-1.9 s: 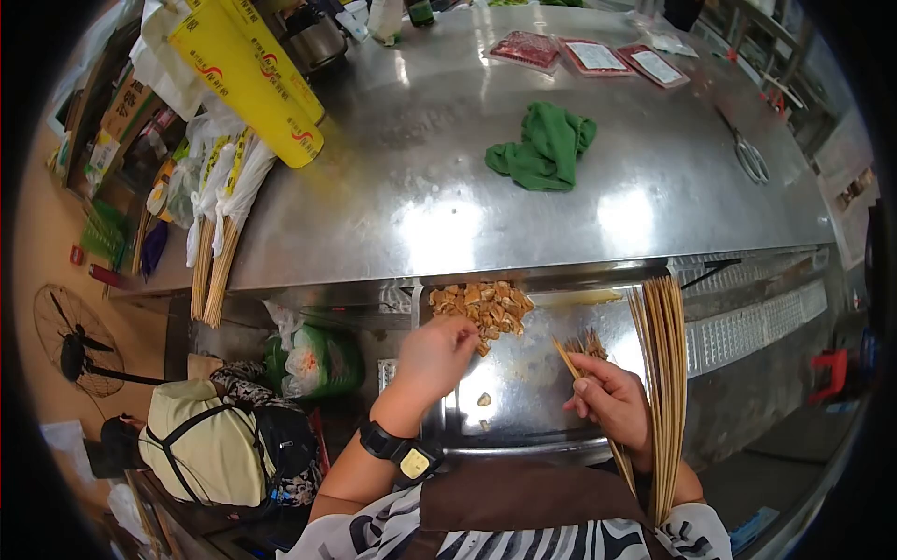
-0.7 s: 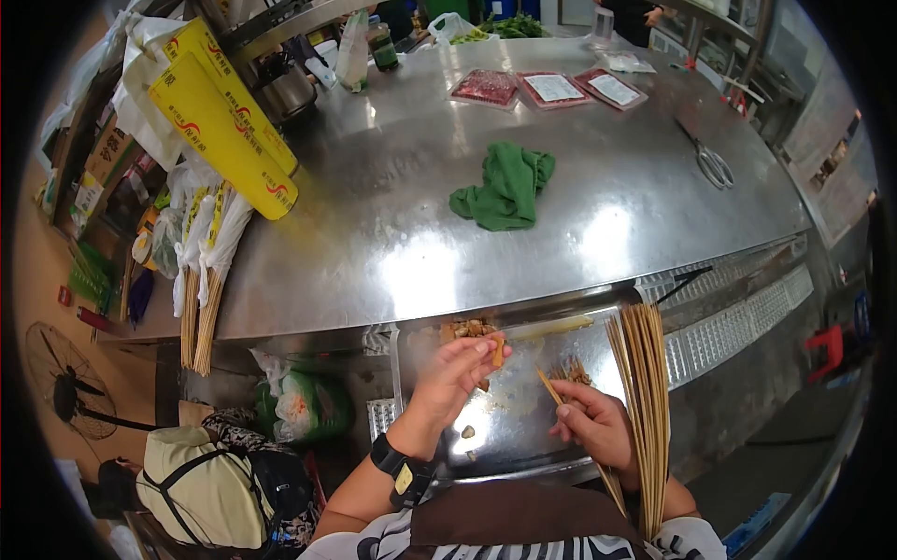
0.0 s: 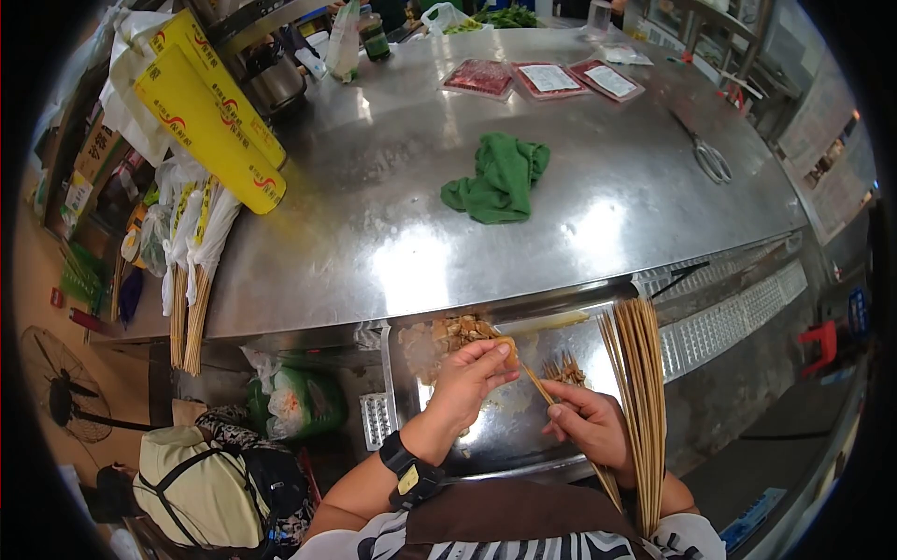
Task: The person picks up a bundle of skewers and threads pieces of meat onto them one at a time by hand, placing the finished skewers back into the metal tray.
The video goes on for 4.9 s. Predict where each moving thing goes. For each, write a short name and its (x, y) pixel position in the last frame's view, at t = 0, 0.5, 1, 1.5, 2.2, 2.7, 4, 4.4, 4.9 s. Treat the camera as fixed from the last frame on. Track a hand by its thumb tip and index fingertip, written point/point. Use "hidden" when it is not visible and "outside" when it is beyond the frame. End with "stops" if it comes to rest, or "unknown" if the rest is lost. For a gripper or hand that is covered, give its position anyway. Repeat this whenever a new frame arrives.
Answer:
bamboo skewer: (573, 427) (569, 429) (574, 429) (577, 429) (582, 429) (584, 431) (593, 443) (593, 443) hidden
piece of marinated meat: (507, 350) (515, 355) (519, 353) (523, 356) (528, 360) (535, 366) (553, 383) (555, 382) hidden
left hand: (501, 349)/(509, 346) (511, 349)/(518, 350) (512, 353)/(521, 352) (519, 357)/(525, 355) (522, 353)/(525, 343) (527, 352)/(534, 353) (545, 374)/(549, 375) (549, 375)/(551, 376) (567, 361)/(562, 334)
right hand: (553, 411)/(541, 386) (553, 412)/(541, 387) (556, 411)/(545, 387) (559, 409)/(548, 386) (559, 408)/(548, 385) (563, 409)/(550, 385) (577, 405)/(580, 382) (565, 446)/(556, 439) (550, 444)/(539, 440)

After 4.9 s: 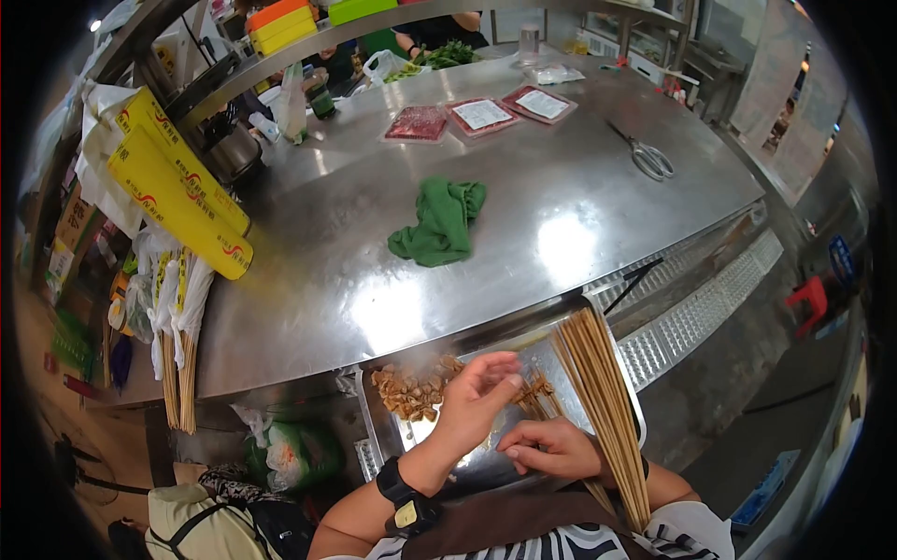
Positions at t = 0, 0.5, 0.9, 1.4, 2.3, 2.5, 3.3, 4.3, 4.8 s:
bundle of bamboo skewers: (611, 413) (608, 427) (599, 429) (616, 423) (617, 412) (618, 410) (619, 417) stops
bamboo skewer: hidden hidden (595, 452) (565, 454) (558, 448) (558, 446) (559, 455) (550, 452) (549, 450)
piece of marinated meat: hidden hidden hidden hidden hidden hidden (458, 393) (483, 382) (485, 384)
left hand: (516, 379)/(509, 355) (567, 367)/(564, 355) (559, 373)/(555, 364) (526, 391)/(513, 359) (436, 391)/(438, 385) (445, 407)/(441, 401) (453, 415)/(459, 400) (472, 376)/(476, 371) (479, 376)/(479, 373)
right hand: (513, 455)/(504, 453) (518, 457)/(504, 453) (518, 462)/(510, 461) (545, 420)/(525, 428) (537, 421)/(522, 395) (538, 419)/(524, 394) (535, 426)/(520, 401) (528, 433)/(512, 409) (526, 432)/(511, 409)

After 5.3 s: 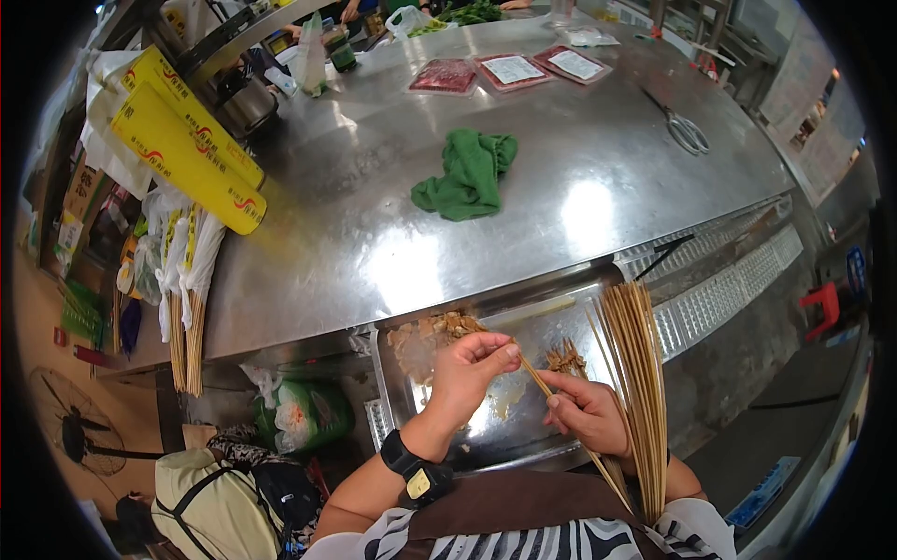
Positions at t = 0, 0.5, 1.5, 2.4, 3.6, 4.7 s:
bamboo skewer: (575, 424) (575, 424) (575, 429) (591, 436) hidden hidden
piece of marinated meat: (516, 351) (519, 352) (531, 366) (543, 366) hidden hidden
left hand: (512, 349)/(511, 342) (514, 344)/(515, 340) (520, 358)/(529, 361) (538, 365)/(541, 366) (521, 376)/(511, 349) (456, 366)/(456, 358)

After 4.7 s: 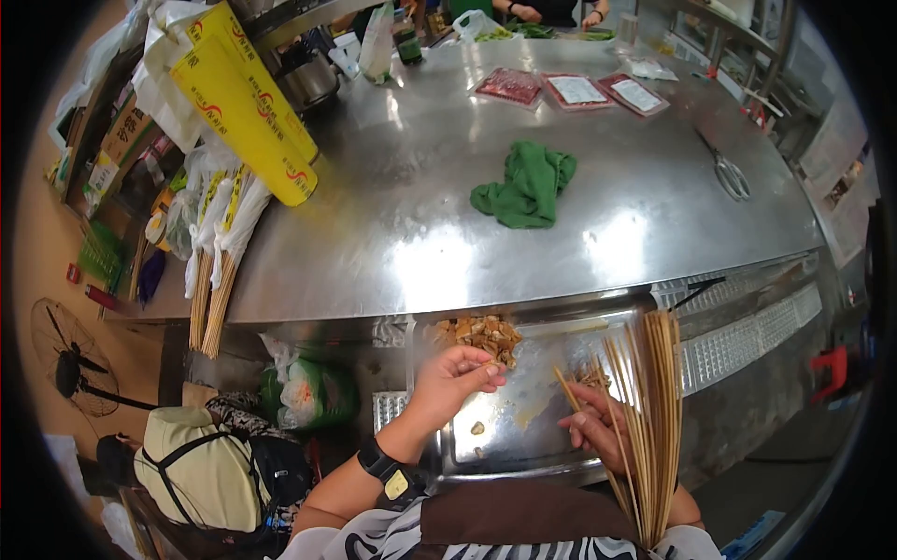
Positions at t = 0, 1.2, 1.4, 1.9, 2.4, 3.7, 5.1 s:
piece of marinated meat: (499, 368) (548, 358) (547, 360) (552, 357) (560, 362) (565, 382) hidden
left hand: (493, 369)/(493, 360) (539, 359)/(546, 348) (537, 356)/(545, 346) (543, 361)/(551, 349) (550, 368)/(557, 356) (554, 374)/(569, 373) (590, 361)/(592, 343)
right hand: (581, 416)/(575, 385) (581, 417)/(571, 391) (582, 418)/(571, 392) (585, 414)/(573, 390) (589, 415)/(575, 389) (583, 420)/(580, 398) (567, 433)/(555, 426)

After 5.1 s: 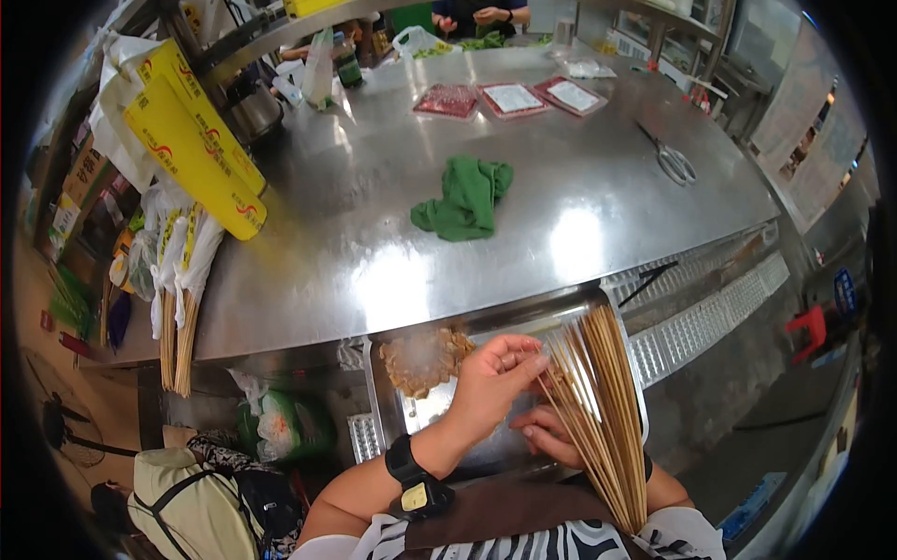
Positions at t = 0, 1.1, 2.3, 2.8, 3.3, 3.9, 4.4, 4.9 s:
bundle of bamboo skewers: (610, 413) (625, 409) stops
bamboo skewer: (577, 441) (564, 435) (562, 443) (558, 434) stops
piece of marinated meat: hidden (449, 368) (487, 352) (499, 354) stops
left hand: (538, 360)/(539, 343) (444, 376)/(445, 362) (486, 358)/(487, 344) (491, 355)/(499, 350) stops
right hand: (529, 432)/(516, 427) (545, 413)/(535, 382) (545, 419)/(532, 390) (542, 419)/(530, 389) (542, 418)/(530, 389) (546, 420)/(533, 388) stops

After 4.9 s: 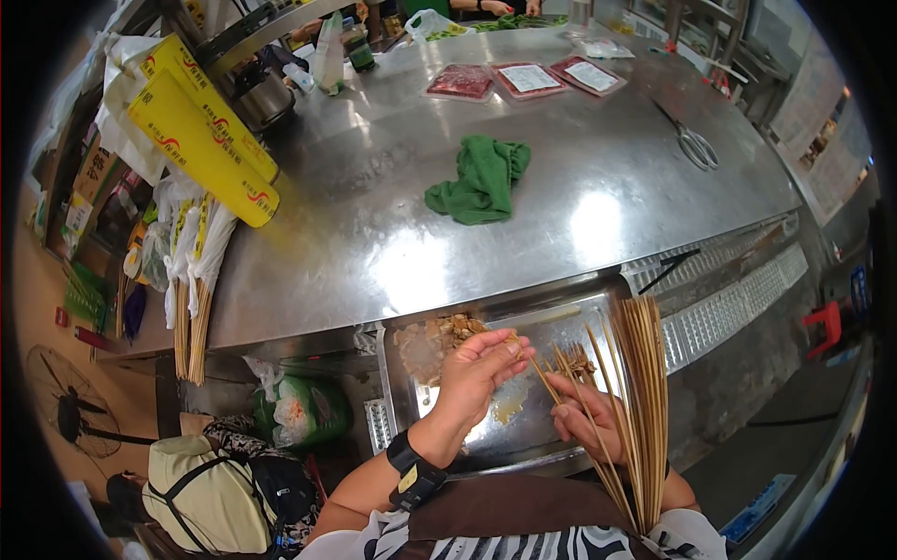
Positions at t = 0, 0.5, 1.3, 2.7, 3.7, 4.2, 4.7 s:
piece of marinated meat: (516, 342) (521, 345) (536, 358) (535, 356) (545, 367) stops
left hand: (513, 344)/(515, 334) (518, 347)/(518, 334) (533, 364)/(535, 347) (525, 353)/(539, 355) (529, 359)/(540, 360) (538, 360)/(547, 352) (538, 364)/(546, 350)
right hand: (562, 411)/(552, 376) (559, 413)/(546, 380) (564, 408)/(553, 375) (561, 409)/(554, 381) (566, 408)/(565, 383) (568, 411)/(576, 399) (563, 407)/(573, 398)

